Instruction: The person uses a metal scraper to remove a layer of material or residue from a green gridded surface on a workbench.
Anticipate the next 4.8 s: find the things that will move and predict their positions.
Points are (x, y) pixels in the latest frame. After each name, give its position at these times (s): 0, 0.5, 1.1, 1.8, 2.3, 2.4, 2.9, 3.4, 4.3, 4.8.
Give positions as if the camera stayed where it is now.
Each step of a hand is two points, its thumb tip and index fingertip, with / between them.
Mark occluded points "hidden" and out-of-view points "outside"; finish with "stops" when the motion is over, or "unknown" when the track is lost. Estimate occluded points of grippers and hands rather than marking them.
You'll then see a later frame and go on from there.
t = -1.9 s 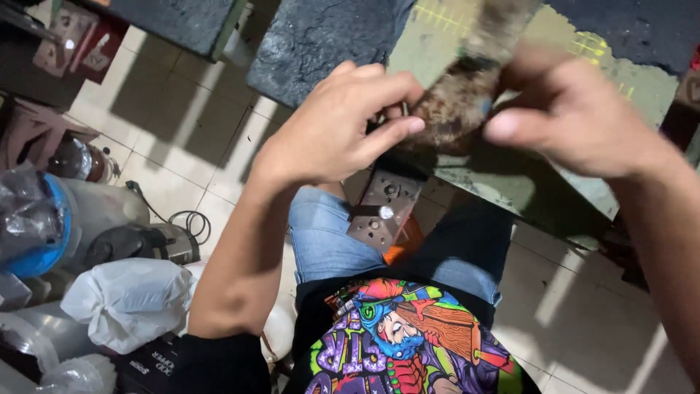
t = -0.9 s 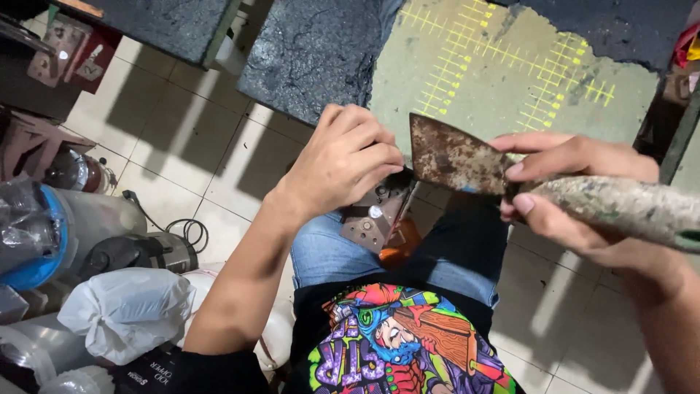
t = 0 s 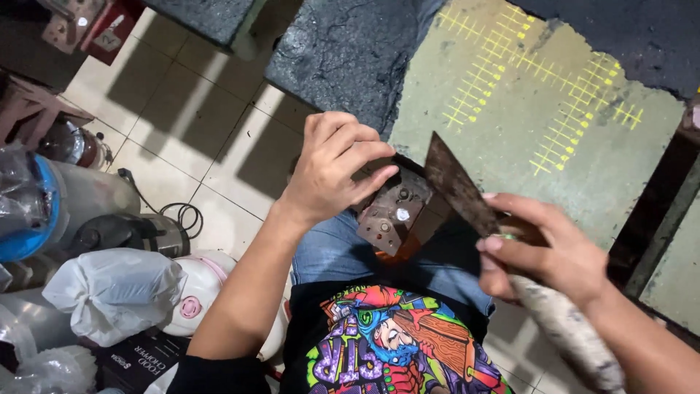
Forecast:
rusty metal scraper: (505, 246) (491, 249) (569, 206) (549, 201) (551, 185) (550, 182) (542, 181) (531, 156) (530, 159) (532, 146)
left hand: (397, 166)/(387, 153) (377, 158)/(373, 153) (405, 159)/(400, 154) (409, 148)/(404, 160) (407, 152)/(409, 154) (409, 156)/(403, 155) (324, 98)/(336, 78) (305, 97)/(313, 84) (334, 76)/(313, 84) (341, 62)/outside
right hand: (484, 260)/(491, 203) (470, 251)/(478, 201) (568, 207)/(581, 202) (538, 195)/(537, 185) (547, 182)/(547, 174) (547, 181)/(547, 171) (532, 182)/(538, 165) (544, 178)/(580, 82) (541, 173)/(548, 143) (587, 157)/(591, 125)

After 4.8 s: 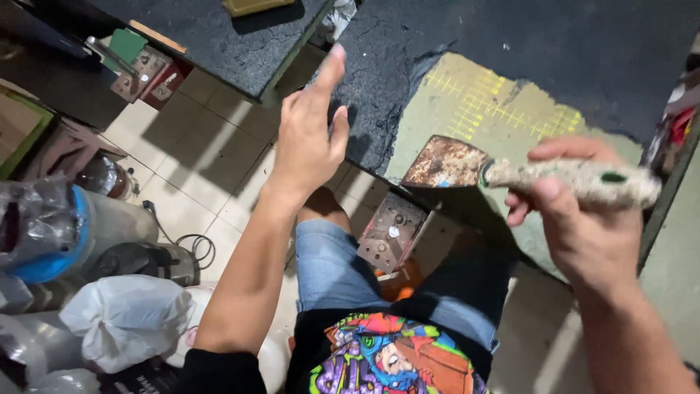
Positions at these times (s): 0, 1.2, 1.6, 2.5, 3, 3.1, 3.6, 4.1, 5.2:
rusty metal scraper: (498, 173) (473, 104) (480, 127) (474, 137) (501, 134) (490, 141) (481, 151) (504, 136) (482, 167)
left hand: (347, 109)/(343, 61) (370, 149)/(378, 129) (396, 157)/(402, 134) (388, 156)/(367, 95) (387, 167)/(405, 149) (412, 194)/(434, 163) (503, 222)/(471, 145) (517, 155)/(539, 86) (478, 170)/(503, 136)
right hand: (539, 181)/(542, 157) (518, 73)/(571, 37) (527, 145)/(552, 101) (551, 116)/(565, 110) (609, 106)/(602, 95) (576, 118)/(580, 107) (588, 150)/(587, 126) (594, 115)/(590, 109) (615, 162)/(573, 147)

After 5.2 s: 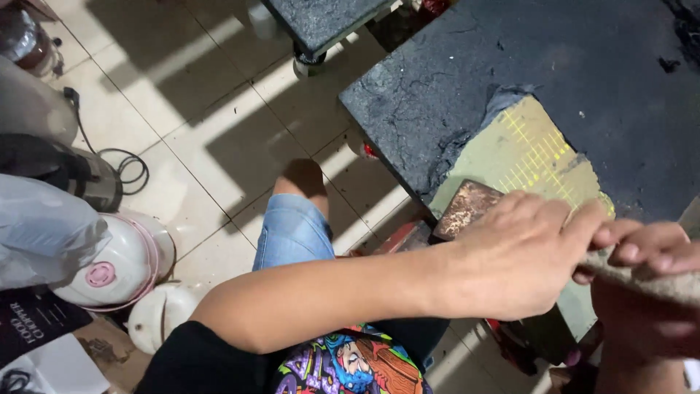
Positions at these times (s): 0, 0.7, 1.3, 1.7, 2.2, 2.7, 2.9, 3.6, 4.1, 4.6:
rusty metal scraper: (552, 252) (531, 249) (518, 247) (517, 245) (536, 244) (522, 240) (521, 240) (572, 246) (533, 244) (560, 270)
left hand: (558, 259)/(591, 233) (545, 289)/(558, 253) (526, 287)/(539, 250) (521, 276)/(533, 241) (544, 287)/(565, 256) (524, 280)/(543, 244) (525, 279)/(542, 243) (574, 279)/(610, 188) (445, 175)/(450, 148) (457, 188)/(456, 129)
right hand: outside/(658, 275) (669, 321)/(631, 322) (640, 313)/(608, 318) (636, 316)/(595, 312) (696, 314)/(639, 318) (674, 296)/(619, 304) (671, 297)/(618, 305) outside/(649, 271) (573, 284)/(562, 233) (578, 313)/(578, 255)

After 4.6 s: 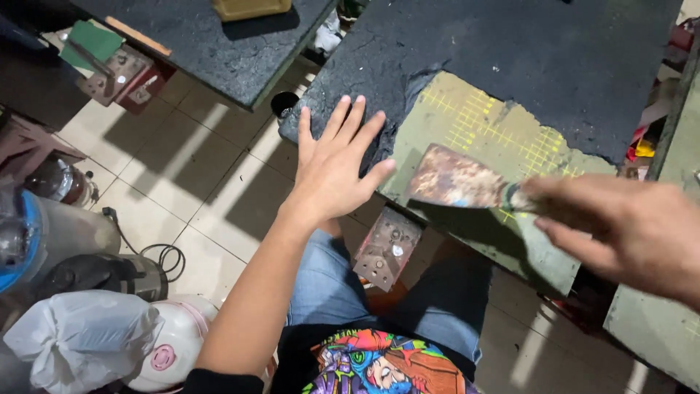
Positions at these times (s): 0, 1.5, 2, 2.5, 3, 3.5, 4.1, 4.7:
rusty metal scraper: (516, 197) (470, 189) (479, 178) (469, 169) (460, 178) (487, 190) (475, 188) (476, 182)
left hand: (394, 159)/(381, 113) (346, 144)/(365, 124) (363, 152)/(376, 134) (349, 149)/(369, 123) (349, 144)/(368, 117) (357, 149)/(368, 121) (350, 153)/(366, 121) (353, 155)/(368, 124)
right hand: (545, 229)/(527, 178) (492, 205)/(473, 181) (500, 200)/(492, 182) (482, 189)/(484, 171) (483, 186)/(476, 169) (508, 204)/(501, 183) (487, 206)/(495, 195) (500, 199)/(491, 181)

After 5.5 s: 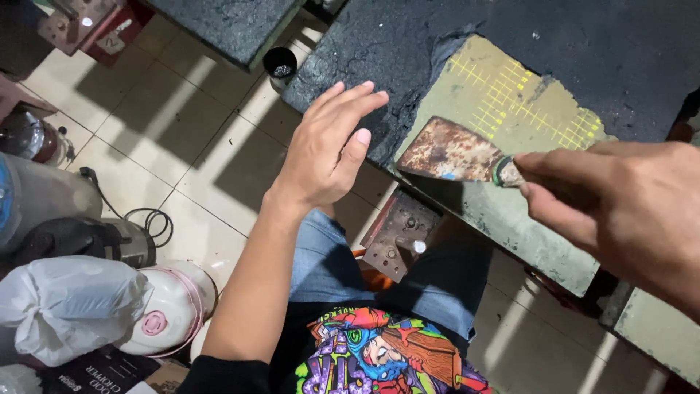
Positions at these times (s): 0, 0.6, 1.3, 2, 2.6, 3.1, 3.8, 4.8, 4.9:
rusty metal scraper: (507, 171) (498, 167) (508, 177) (497, 176) (518, 184) (493, 160) (496, 170) (525, 170) (506, 160)
left hand: (365, 133)/(383, 101) (356, 131)/(380, 97) (370, 137)/(387, 103) (361, 137)/(386, 99) (371, 138)/(393, 109) (388, 145)/(405, 113) stops
right hand: (521, 193)/(518, 163) (514, 185)/(510, 162) (525, 198)/(523, 166) (507, 198)/(513, 184) (541, 203)/(533, 180) (512, 178)/(515, 162) (509, 183)/(509, 164) (540, 194)/(536, 169) (525, 186)/(534, 174)

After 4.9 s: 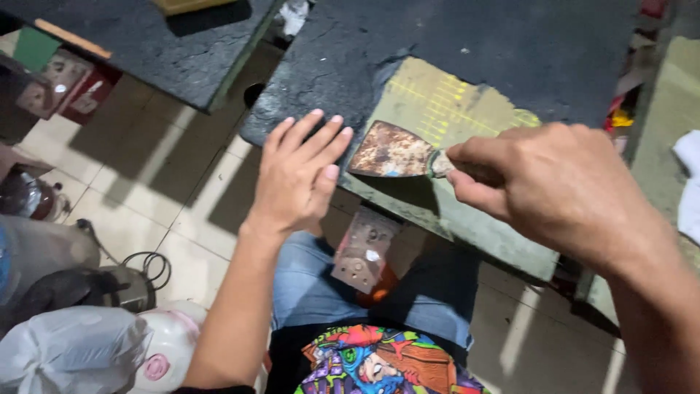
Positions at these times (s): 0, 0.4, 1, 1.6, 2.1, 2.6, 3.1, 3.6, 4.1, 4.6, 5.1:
rusty metal scraper: (442, 163) (436, 149) (441, 162) (480, 159) (439, 153) (438, 149) (465, 136) (471, 155) (444, 136) (443, 128) (459, 125)
left hand: (334, 166)/(351, 132) (334, 165)/(348, 131) (336, 168)/(350, 131) (347, 170)/(358, 138) (341, 174)/(355, 134) (335, 174)/(353, 133) (319, 173)/(323, 112) (350, 148)/(363, 113) (349, 147)/(357, 113) (350, 145)/(360, 114) (316, 138)/(305, 73)
right hand: (460, 185)/(470, 172) (446, 160)/(452, 143) (455, 179)/(454, 158) (502, 179)/(494, 145) (450, 164)/(457, 150) (450, 158)/(453, 143) (480, 141)/(472, 131) (491, 168)/(479, 139) (456, 146)/(457, 132) (455, 139)/(455, 122) (476, 136)/(463, 120)

